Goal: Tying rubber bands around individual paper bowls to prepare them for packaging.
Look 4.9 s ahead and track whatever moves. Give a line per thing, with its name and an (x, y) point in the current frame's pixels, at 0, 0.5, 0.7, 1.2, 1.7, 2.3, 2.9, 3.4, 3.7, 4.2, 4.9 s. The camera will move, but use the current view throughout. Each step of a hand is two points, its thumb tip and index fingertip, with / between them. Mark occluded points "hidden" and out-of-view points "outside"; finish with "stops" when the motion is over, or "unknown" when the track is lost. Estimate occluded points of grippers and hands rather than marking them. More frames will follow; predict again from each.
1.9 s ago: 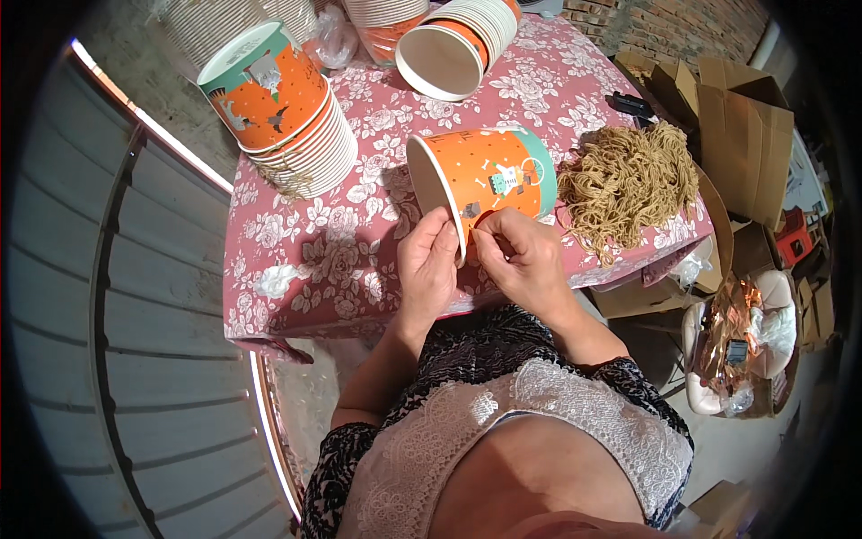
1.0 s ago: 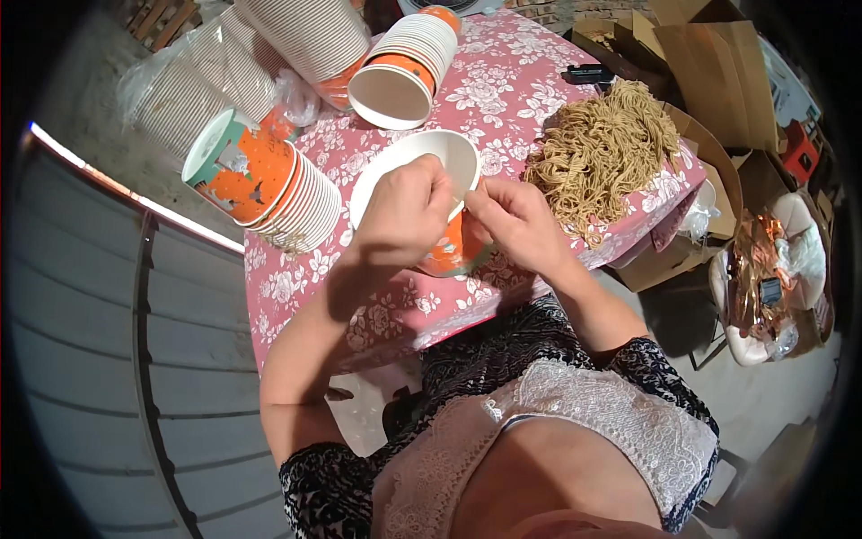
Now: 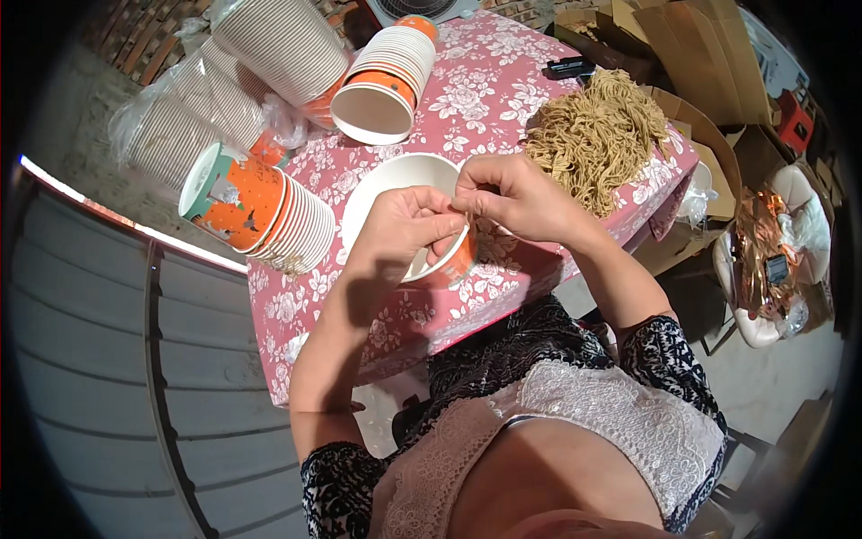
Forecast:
piece of tan twine: (467, 213) (463, 201) (456, 187) (457, 186) (455, 199) (449, 201) (453, 195) (459, 213) stops
left hand: (460, 216)/(459, 221) (452, 210)/(453, 217) (451, 209)/(452, 215) (452, 209)/(449, 216) (452, 216)/(444, 216) (444, 214)/(442, 204) (448, 211)/(444, 204) (431, 207)/(433, 216) (433, 204)/(434, 210) (447, 209)/(446, 205) (452, 217)/(451, 209)
right hand: (459, 205)/(473, 205) (481, 193)/(477, 192) (483, 202)/(472, 191) (475, 213)/(480, 206) (473, 203)/(466, 194) (464, 205)/(456, 193) (456, 209)/(458, 211) (481, 229)/(486, 223) (479, 224)/(482, 219) (467, 205)/(464, 213) (463, 207)/(460, 221)

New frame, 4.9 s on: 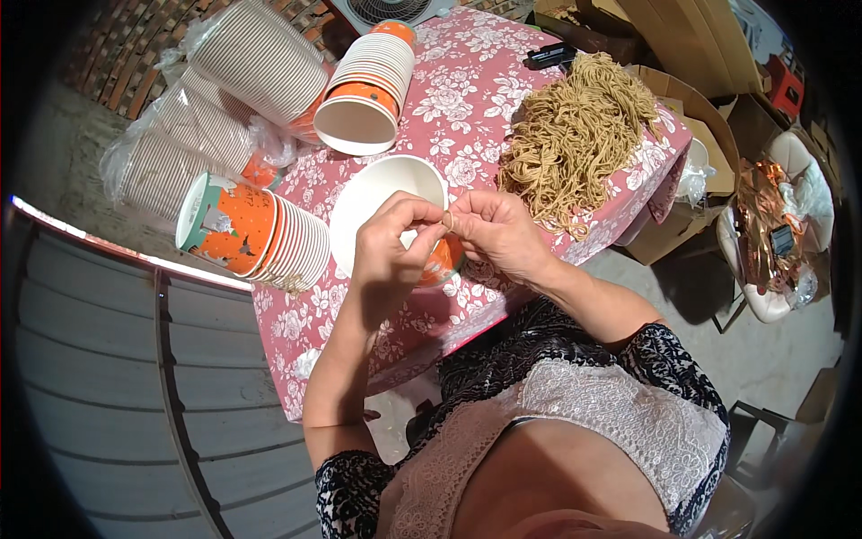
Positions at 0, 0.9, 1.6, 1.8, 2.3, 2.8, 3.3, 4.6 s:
orange and green paper bowl: (397, 221) (393, 223) (389, 226) (384, 222) (403, 232) (415, 229) (418, 233) (400, 224)
piece of tan twine: (447, 218) (457, 225) (483, 230) (488, 230) hidden hidden hidden (338, 192)
left hand: (438, 225)/(436, 219) (422, 221)/(424, 227) (323, 227)/(336, 205) (320, 242)/(326, 227) (350, 240)/(364, 190) (371, 221)/(376, 171) (371, 217)/(381, 186) (435, 261)/(433, 266)
right hand: (448, 215)/(446, 229) (478, 229)/(476, 222) (529, 237)/(540, 239) (549, 218)/(550, 227) (493, 172)/(466, 146) (434, 198)/(419, 177) (435, 197)/(433, 178) (454, 270)/(452, 257)

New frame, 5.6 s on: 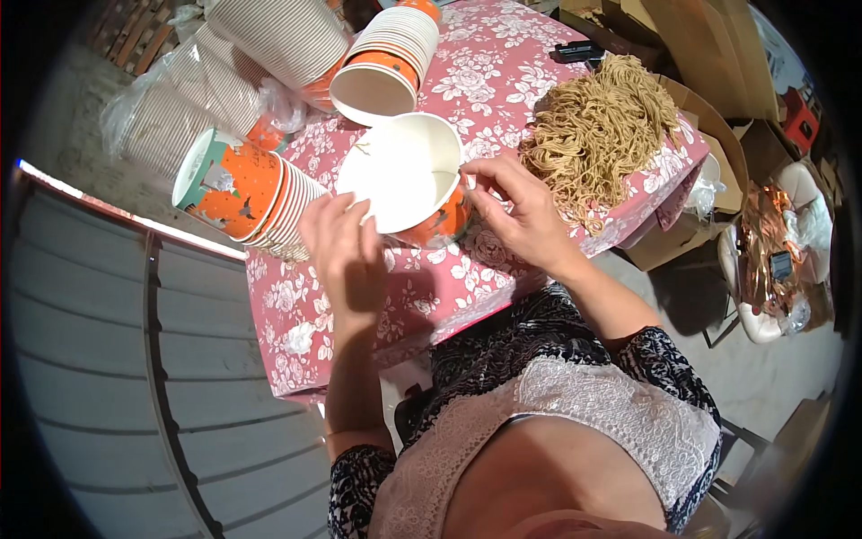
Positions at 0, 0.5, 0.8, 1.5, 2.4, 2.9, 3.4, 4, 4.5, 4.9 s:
piece of tan twine: (362, 147) (362, 147) (362, 147) (520, 200) (503, 219) (487, 247) (497, 212) (477, 205) (461, 206) (455, 204)
left hand: (367, 223)/(363, 203) (419, 198)/(426, 194) (429, 197)/(432, 203) (314, 269)/(301, 257) (475, 213)/(493, 223) (502, 294)/(517, 312) (408, 248)/(422, 252) (424, 233)/(415, 235) (399, 211)/(402, 205) (427, 216)/(439, 216)
right hand: (474, 191)/(468, 168) (453, 197)/(446, 173) (448, 198)/(444, 177) (562, 148)/(528, 144) (548, 66)/(546, 68) (509, 294)/(491, 285) (498, 242)/(497, 244) (480, 225)/(478, 222) (468, 223)/(474, 222) (459, 218)/(465, 214)

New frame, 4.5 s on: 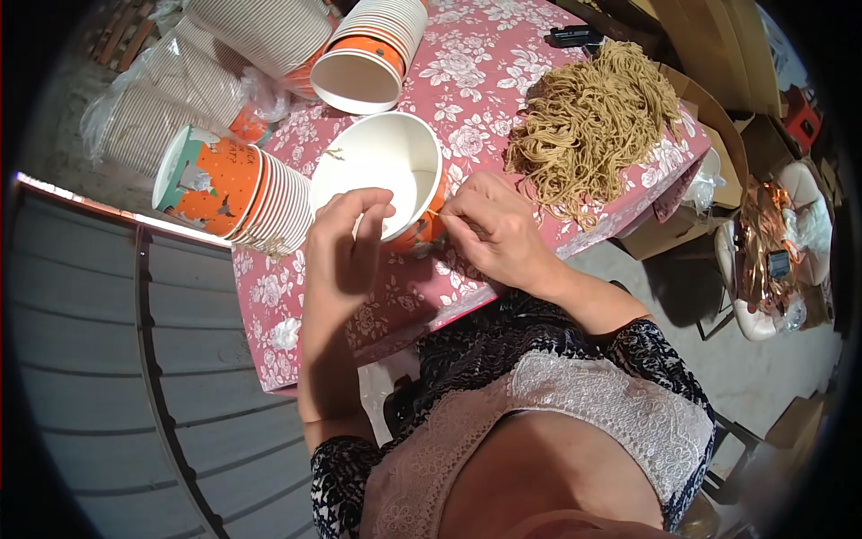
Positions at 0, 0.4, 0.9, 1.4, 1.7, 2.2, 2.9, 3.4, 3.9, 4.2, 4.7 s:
piece of tan twine: (436, 213) (433, 211) (445, 198) (418, 163) (415, 165) (417, 172) (411, 168) (409, 168) (413, 169) (414, 171) (412, 178)
left hand: (379, 208)/(383, 200) (409, 211)/(423, 210) (391, 207)/(393, 216) (406, 199)/(403, 211) (407, 189)/(409, 197) (416, 185)/(416, 193) (420, 191)/(418, 191) (418, 194)/(415, 188) (418, 187)/(416, 187) (420, 191)/(414, 189) (407, 193)/(405, 189)
right hand: (452, 219)/(459, 218) (443, 214)/(449, 210) (468, 185)/(464, 172) (421, 149)/(410, 138) (418, 165)/(414, 161) (419, 161)/(405, 156) (440, 175)/(437, 162) (436, 195)/(431, 183) (434, 182)/(444, 181) (434, 200)/(442, 197) (434, 185)/(436, 182)

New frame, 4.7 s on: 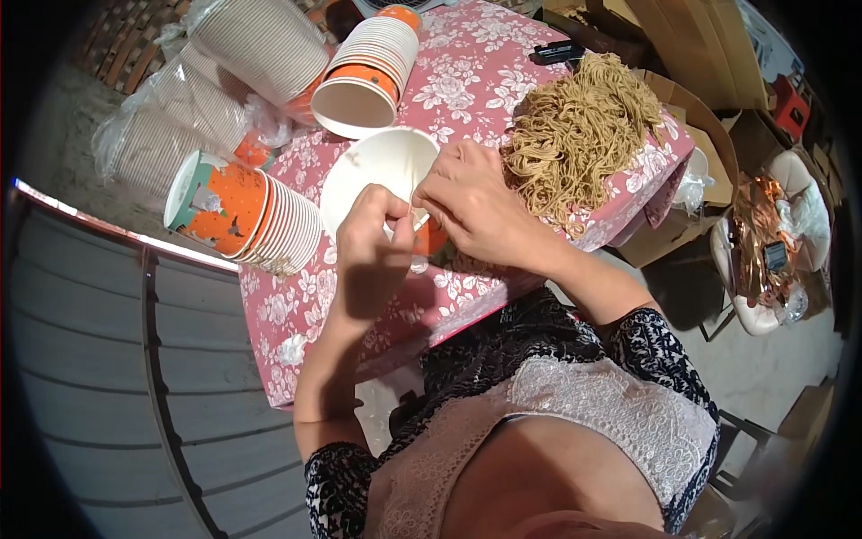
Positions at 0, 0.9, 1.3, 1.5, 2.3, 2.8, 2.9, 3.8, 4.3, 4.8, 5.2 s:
piece of tan twine: (411, 197) (414, 197) (418, 212) (419, 216) (415, 226) (415, 215) (420, 212) (423, 194) stops
left hand: (407, 210)/(404, 206) (411, 212)/(408, 211) (402, 207)/(401, 215) (400, 204)/(399, 219) (400, 228)/(396, 230) (397, 223)/(393, 223) (396, 228)/(391, 227) (416, 254)/(415, 250) (422, 247)/(414, 248) (416, 240)/(411, 234) (415, 245)/(414, 232)
right hand: (431, 202)/(432, 198) (429, 207)/(428, 199) (446, 234)/(448, 225) (449, 236)/(454, 229) (434, 229)/(437, 222) (430, 240)/(434, 234) (434, 243)/(434, 236) (439, 229)/(440, 228) (439, 242)/(440, 235) stops

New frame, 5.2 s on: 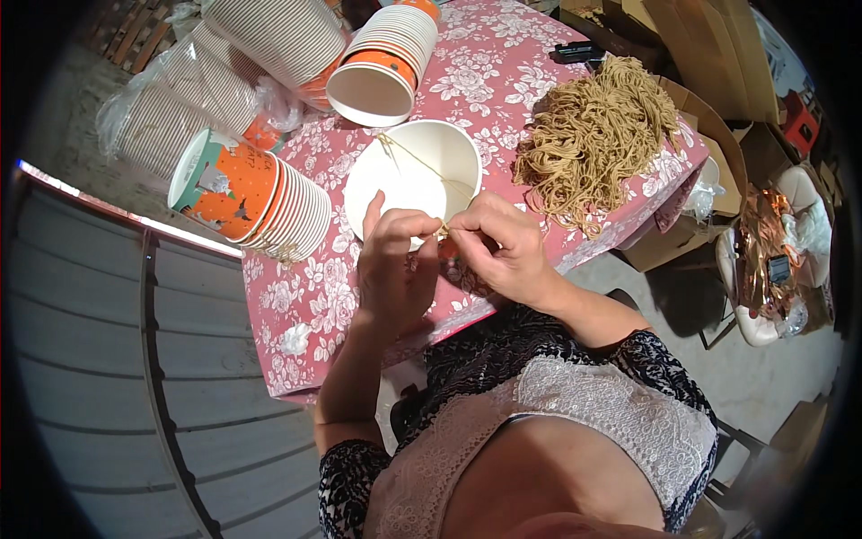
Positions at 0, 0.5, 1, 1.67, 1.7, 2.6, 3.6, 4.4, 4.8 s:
orange and green paper bowl: (414, 190) (412, 189) (419, 189) (428, 184) (428, 183) (393, 220) (179, 298) (172, 160) (206, 184)
piece of tan twine: (444, 187) (444, 187) (474, 179) (487, 169) (487, 167) hidden hidden hidden hidden
left hand: (430, 238)/(431, 224) (438, 236)/(437, 229) (428, 236)/(430, 233) (427, 248)/(429, 238) (424, 246)/(427, 234) (364, 302)/(360, 283) (203, 372)/(205, 354) (176, 221)/(185, 215) (196, 232)/(184, 245)
right hand: (458, 234)/(454, 229) (457, 233)/(457, 232) (479, 226)/(486, 218) (494, 208)/(501, 203) (495, 206)/(501, 203) (488, 190)/(471, 202) (499, 196)/(474, 214) (487, 221)/(475, 239) (485, 224)/(473, 238)

